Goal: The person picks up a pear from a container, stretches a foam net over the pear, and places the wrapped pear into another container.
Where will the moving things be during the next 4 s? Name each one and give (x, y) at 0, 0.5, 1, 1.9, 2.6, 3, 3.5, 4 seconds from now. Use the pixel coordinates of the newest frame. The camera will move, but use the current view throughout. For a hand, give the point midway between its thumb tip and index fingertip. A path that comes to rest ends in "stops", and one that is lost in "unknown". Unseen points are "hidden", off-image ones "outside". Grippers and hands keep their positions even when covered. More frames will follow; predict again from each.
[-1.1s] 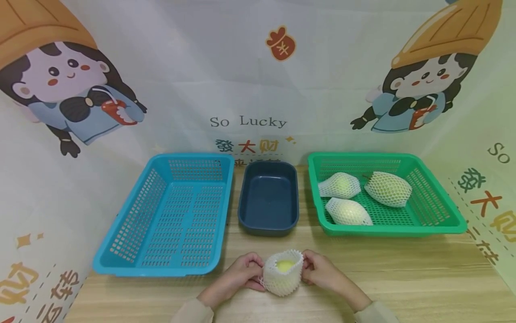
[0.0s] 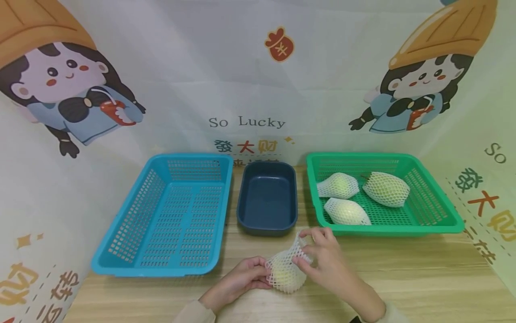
yellow pear: (286, 273) (286, 273) (288, 273) (288, 272) (283, 265) (278, 268) (278, 274) (276, 267)
white foam net: (288, 267) (287, 268) (288, 267) (288, 272) (281, 263) (276, 268) (278, 273) (276, 267)
left hand: (265, 263) (265, 263) (264, 264) (265, 268) (271, 269) (273, 280) (277, 289) (275, 286)
right hand: (289, 253) (287, 244) (295, 256) (293, 262) (289, 257) (290, 260) (286, 256) (279, 261)

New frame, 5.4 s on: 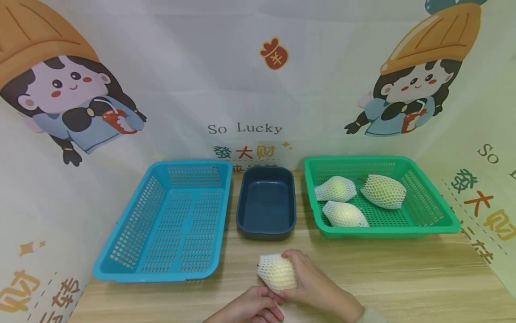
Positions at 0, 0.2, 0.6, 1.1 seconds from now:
yellow pear: (279, 272) (280, 271) (291, 264) (336, 217)
white foam net: (277, 272) (277, 271) (289, 263) (333, 216)
left hand: (274, 294) (274, 297) (271, 296) (264, 265)
right hand: (274, 266) (275, 266) (285, 254) (322, 212)

